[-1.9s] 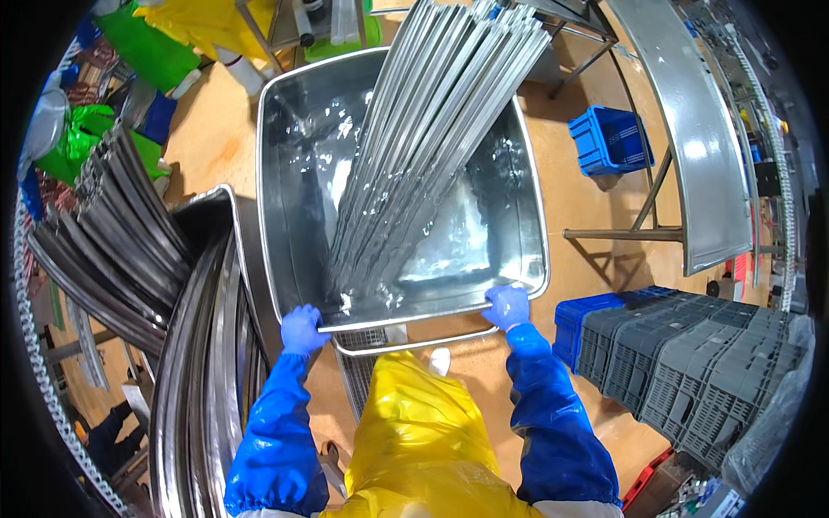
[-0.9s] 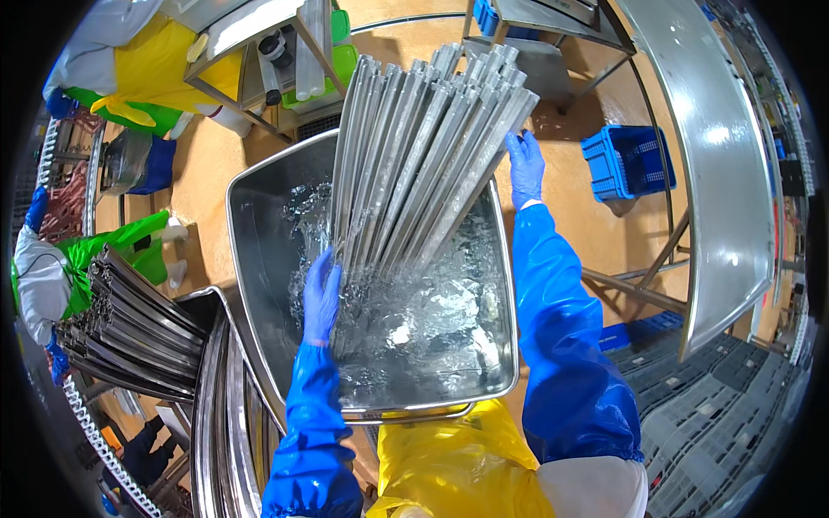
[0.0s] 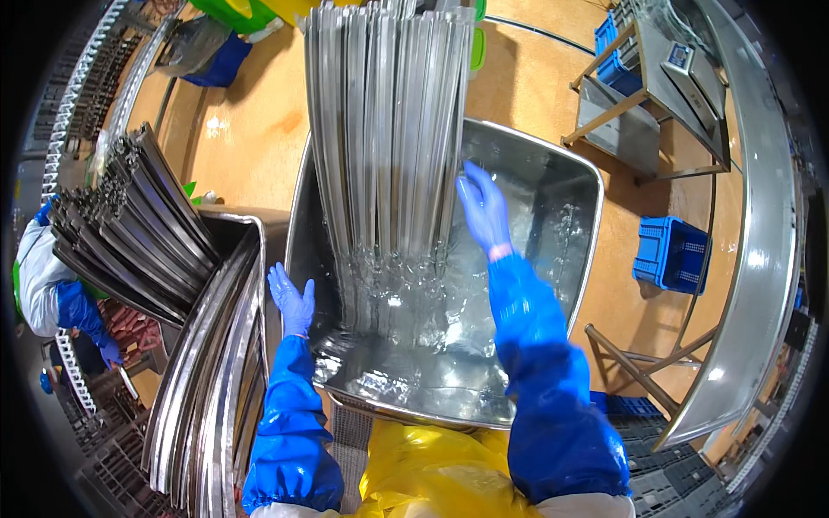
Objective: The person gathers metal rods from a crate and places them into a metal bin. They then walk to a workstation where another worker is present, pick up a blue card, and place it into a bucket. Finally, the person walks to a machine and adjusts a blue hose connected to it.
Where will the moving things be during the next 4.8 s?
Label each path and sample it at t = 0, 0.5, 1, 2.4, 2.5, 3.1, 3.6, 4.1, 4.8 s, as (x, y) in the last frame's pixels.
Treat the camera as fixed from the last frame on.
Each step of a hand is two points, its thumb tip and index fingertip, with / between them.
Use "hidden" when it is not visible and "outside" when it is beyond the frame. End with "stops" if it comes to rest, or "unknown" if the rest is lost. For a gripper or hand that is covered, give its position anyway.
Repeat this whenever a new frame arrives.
bundle of metal rods: (389, 175) (403, 91) stops
long stainless steel table: (758, 246) (758, 246) (758, 246) (780, 309) (782, 318) (777, 332) (738, 358) (728, 360) (800, 317)
left hand: (313, 282)/(283, 264) (355, 248)/(366, 237) (336, 304)/(345, 301) (540, 300)/(531, 305) (553, 278)/(545, 284) (724, 215)/(720, 213) (725, 294)/(724, 292) (738, 328)/(740, 319) (730, 320)/(727, 314)
right hand: (466, 186)/(475, 170) (471, 240)/(456, 232) (483, 347)/(487, 344) (684, 372)/(681, 370) (683, 363)/(678, 364) (687, 358)/(684, 360) (673, 407)/(670, 413) (674, 404)/(671, 410) (694, 392)/(692, 394)

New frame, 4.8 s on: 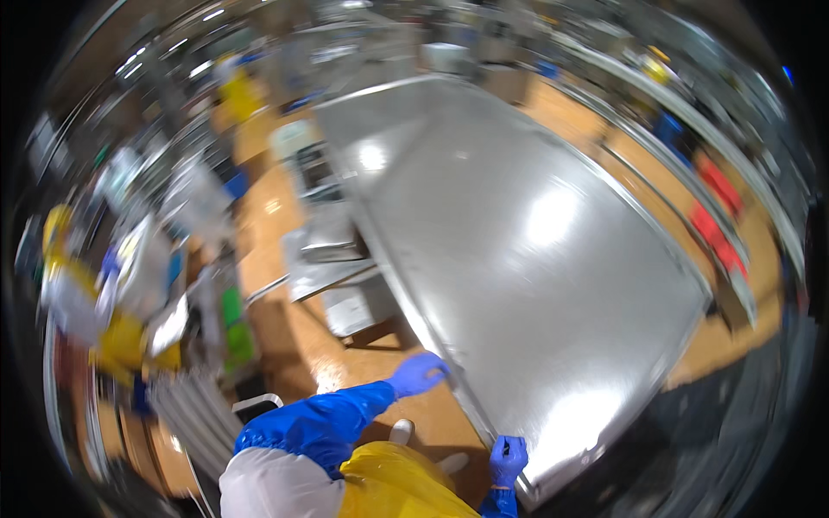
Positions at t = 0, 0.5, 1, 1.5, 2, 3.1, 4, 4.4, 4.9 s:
long stainless steel table: (505, 246) (474, 165) stops
blue plastic scraper card: hidden (166, 282) (166, 282) (166, 282) (166, 282) (171, 288) (184, 262) (208, 290) (198, 285)
left hand: (443, 374)/(446, 368) (311, 392)/(314, 394) (255, 394)/(259, 397) (213, 328)/(216, 332) (196, 263)/(199, 267) (183, 280)/(183, 288) (184, 266)/(185, 272) (211, 296)/(212, 301) (203, 290)/(203, 295)
right hand: (502, 439)/(502, 442) (436, 411)/(439, 410) (320, 304)/(325, 305) (293, 292)/(300, 293) (271, 248)/(275, 250) (240, 252)/(244, 254) (241, 259)/(246, 260) (238, 259)/(243, 260) (233, 260)/(240, 261)

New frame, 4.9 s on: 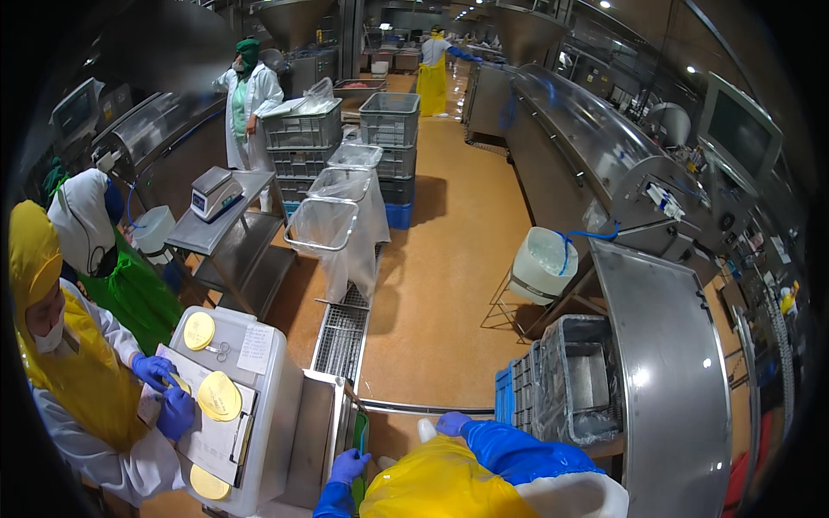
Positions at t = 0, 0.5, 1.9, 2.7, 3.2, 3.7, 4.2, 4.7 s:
blue plastic scraper card: (361, 443) (367, 447) (366, 451) (350, 465) (415, 379) (491, 263) (506, 252) (512, 247)
left hand: (368, 455)/(363, 457) (371, 462)/(364, 464) (373, 462)/(365, 462) (365, 469)/(363, 473) (414, 381)/(408, 386) (490, 260)/(481, 267) (500, 248)/(495, 255) (500, 248)/(495, 251)

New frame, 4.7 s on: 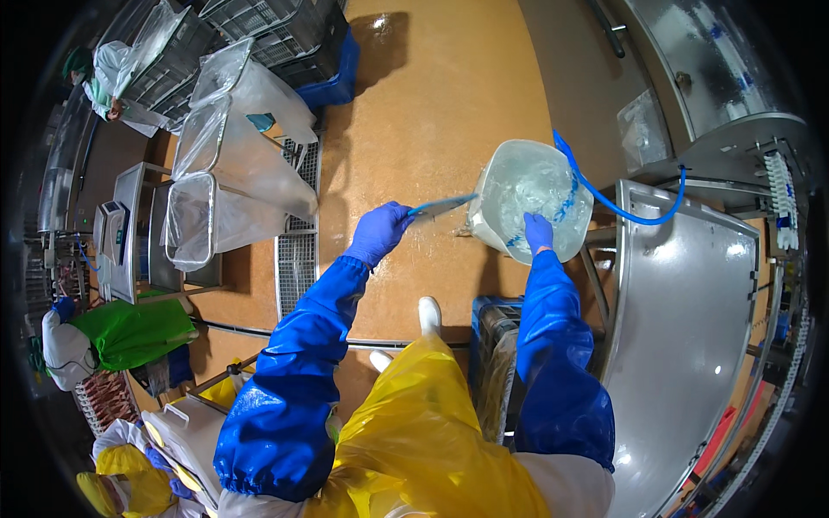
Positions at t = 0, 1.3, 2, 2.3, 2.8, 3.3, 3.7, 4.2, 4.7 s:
blue plastic scraper card: (440, 206) (390, 248) (370, 284) (374, 302) (338, 420) (320, 454) (319, 451) (296, 450) (269, 461)
left hand: (412, 218)/(408, 215) (396, 238)/(399, 229) (364, 286)/(364, 283) (369, 306)/(369, 301) (339, 427)/(339, 426) (325, 461)/(328, 459) (324, 458)/(326, 456) (299, 458)/(301, 452) (273, 472)/(274, 464)
right hand: (522, 210)/(520, 211) (512, 208)/(506, 218) (469, 216)/(468, 218) (375, 298)/(375, 299) (429, 332)/(436, 331) (361, 355)/(367, 350) (378, 367)/(385, 360) (375, 362)/(381, 357) (385, 361)/(392, 356)

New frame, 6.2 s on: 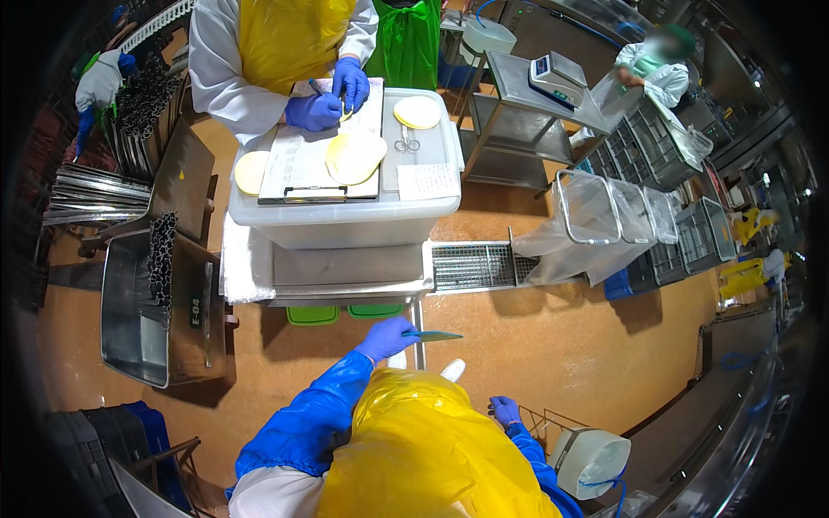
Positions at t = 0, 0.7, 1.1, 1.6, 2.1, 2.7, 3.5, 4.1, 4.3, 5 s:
blue plastic scraper card: (431, 335) (372, 356) (384, 346) (380, 355) (382, 349) (324, 385) (340, 358) (353, 343) (357, 344) (352, 350)
left hand: (419, 338)/(411, 337) (372, 361)/(367, 363) (388, 347)/(383, 348) (379, 357)/(374, 359) (378, 356)/(374, 358) (324, 389)/(322, 397) (340, 366)/(337, 371) (350, 350)/(347, 354) stops
right hand: (491, 399)/(489, 401) (491, 400)/(489, 403) (493, 396)/(491, 400) (494, 396)/(491, 399) (490, 398)/(488, 401) (436, 377)/(436, 380) (441, 378)/(441, 381) (452, 383)/(453, 386) stops

